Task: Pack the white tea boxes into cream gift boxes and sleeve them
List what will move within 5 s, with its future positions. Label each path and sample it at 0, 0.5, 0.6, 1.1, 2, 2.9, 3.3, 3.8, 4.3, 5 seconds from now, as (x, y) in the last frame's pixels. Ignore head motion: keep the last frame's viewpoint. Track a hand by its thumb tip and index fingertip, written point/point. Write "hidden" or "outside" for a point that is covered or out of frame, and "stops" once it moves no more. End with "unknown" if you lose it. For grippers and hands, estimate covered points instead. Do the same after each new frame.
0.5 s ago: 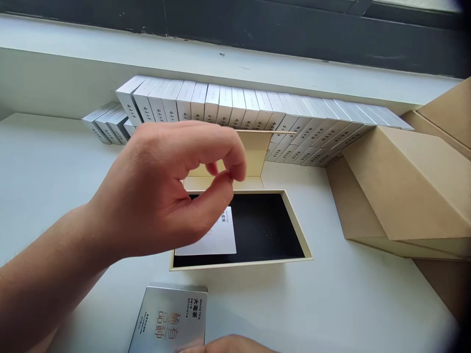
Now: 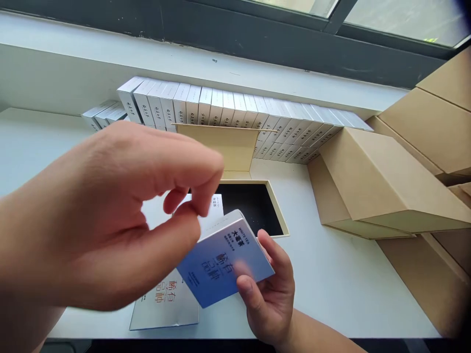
white tea box: (224, 261) (226, 261) (215, 275) (222, 284) (214, 329) (242, 309) (284, 205) (248, 208) (242, 207) (241, 210)
white tea box: (166, 297) (166, 297) (170, 316) (146, 307) outside (186, 324) (254, 204) (231, 215) (227, 215) (227, 215)
right hand: (243, 280)/(261, 236) (240, 273)/(251, 230) (225, 286)/(229, 250) (237, 289)/(231, 254) (208, 323)/(191, 258) outside/(187, 281) (275, 232)/(257, 199) (249, 231)/(226, 207) (240, 228)/(223, 209) (224, 231)/(223, 205)

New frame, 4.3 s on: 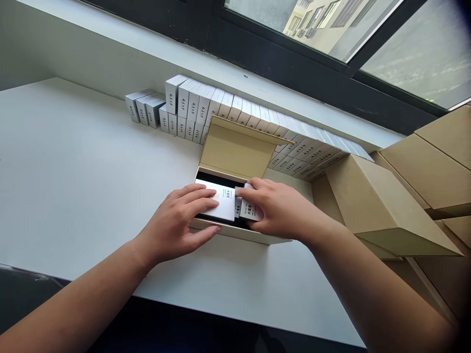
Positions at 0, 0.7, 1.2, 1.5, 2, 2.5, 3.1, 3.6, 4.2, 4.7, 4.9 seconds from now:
white tea box: (251, 204) (249, 207) (247, 209) (242, 208) (248, 221) (250, 221) (253, 221) (261, 219) stops
left hand: (214, 226)/(218, 209) (214, 226)/(217, 208) (215, 226)/(218, 208) (215, 226)/(218, 209) (215, 226)/(218, 209) (216, 226)/(217, 213) (213, 214)/(209, 180) (194, 165)/(193, 164) (207, 155)/(202, 152) (203, 153)/(193, 146) (207, 155)/(196, 139)
right hand: (251, 219)/(238, 200) (237, 218)/(237, 197) (231, 223)/(234, 206) (234, 215)/(237, 219) (235, 207)/(241, 218) (242, 201)/(228, 192) (241, 207)/(229, 195) (317, 181)/(286, 184) (273, 173)/(269, 169) (280, 174)/(268, 173) (291, 179)/(281, 174)

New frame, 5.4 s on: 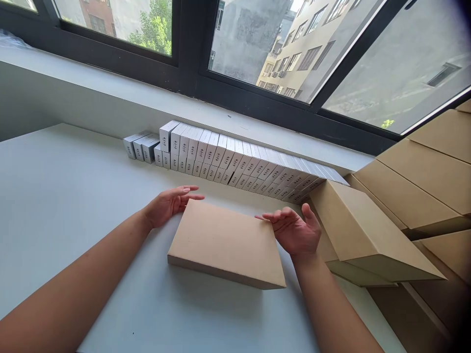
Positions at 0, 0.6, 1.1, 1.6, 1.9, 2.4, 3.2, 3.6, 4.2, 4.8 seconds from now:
cream gift box with hinged lid: (227, 244) (232, 248) (179, 220) (52, 175) (106, 167) stops
pair of white tea boxes: (171, 137) (171, 137) (171, 137) (171, 137) (171, 137) (173, 137) (171, 135) (157, 124) (235, 225) (233, 218)
left hand: (191, 188)/(198, 187) (215, 267)/(224, 204) (187, 237)/(183, 188) (93, 163)/(70, 147) (176, 141)/(148, 111) (185, 142)/(178, 129) (184, 138)/(176, 131) (147, 126)/(133, 116) (233, 224)/(222, 212) (236, 230)/(222, 204)
right hand: (303, 203)/(288, 213) (277, 202)/(260, 201) (270, 204)/(258, 203) (268, 205)/(256, 202) (266, 205)/(255, 203) (263, 207)/(252, 205) (257, 210)/(251, 207) (255, 212)/(248, 208) (243, 224)/(240, 205) (244, 225)/(245, 202)

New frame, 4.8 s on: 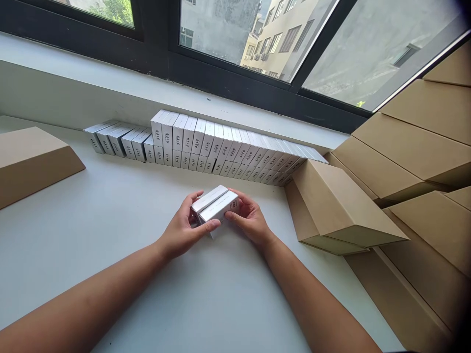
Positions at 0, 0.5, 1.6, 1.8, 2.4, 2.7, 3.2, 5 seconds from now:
pair of white tea boxes: (216, 208) (206, 213) (220, 217) (225, 225) (220, 214) (214, 214) (213, 212) (169, 178)
left hand: (218, 220)/(204, 194) (192, 188)/(198, 192) (224, 245)/(206, 195) (223, 247)/(214, 201) (226, 249)/(209, 194) (222, 238)/(196, 188) (211, 229)/(205, 198) (173, 190)/(166, 170)
right hand: (227, 214)/(227, 190) (226, 215)/(220, 205) (231, 203)/(231, 212) (226, 203)/(234, 214) (240, 193)/(233, 203) (225, 207)/(220, 201) (219, 257)/(227, 190) unknown

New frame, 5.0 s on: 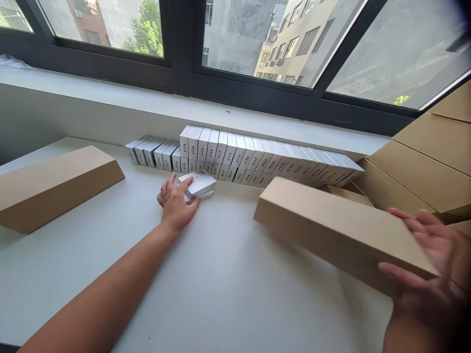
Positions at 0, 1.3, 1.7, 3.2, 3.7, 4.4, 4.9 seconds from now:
pair of white tea boxes: (197, 186) (200, 183) (200, 183) (193, 187) (189, 189) (190, 200) (197, 192)
cream gift box with hinged lid: hidden (265, 241) (321, 264) (281, 277) (273, 279) (267, 282) (267, 282)
left hand: (199, 198)/(193, 179) (215, 196)/(210, 217) (205, 197)/(212, 189) (193, 199)/(181, 183) (192, 202)/(178, 186) (197, 210)/(184, 191) (209, 204)/(189, 169)

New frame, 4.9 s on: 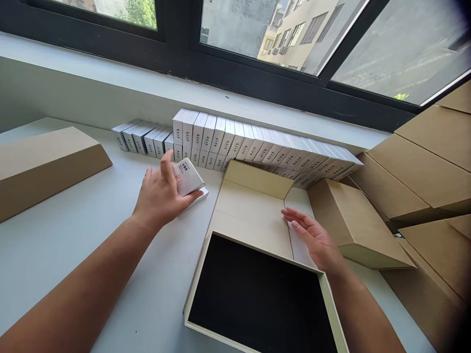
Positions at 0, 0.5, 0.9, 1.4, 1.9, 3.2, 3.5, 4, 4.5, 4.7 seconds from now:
pair of white tea boxes: (189, 180) (183, 201) (181, 207) (180, 206) (180, 207) (265, 302) (242, 287) (249, 287) (213, 257) (249, 300)
left hand: (202, 194)/(180, 156) (178, 219)/(176, 194) (199, 223)/(194, 208) (200, 220)/(198, 204) (175, 224)/(175, 185) (244, 318)/(263, 276) (210, 300)/(233, 267) (300, 350)/(277, 279) outside/(247, 302) (310, 309)/(287, 269)
right hand: (293, 220)/(286, 209) (294, 221)/(299, 202) (293, 224)/(300, 202) (291, 226)/(290, 206) (291, 227)/(289, 209) (288, 227)/(285, 210) (283, 231)/(280, 214) (282, 234)/(278, 215) stops

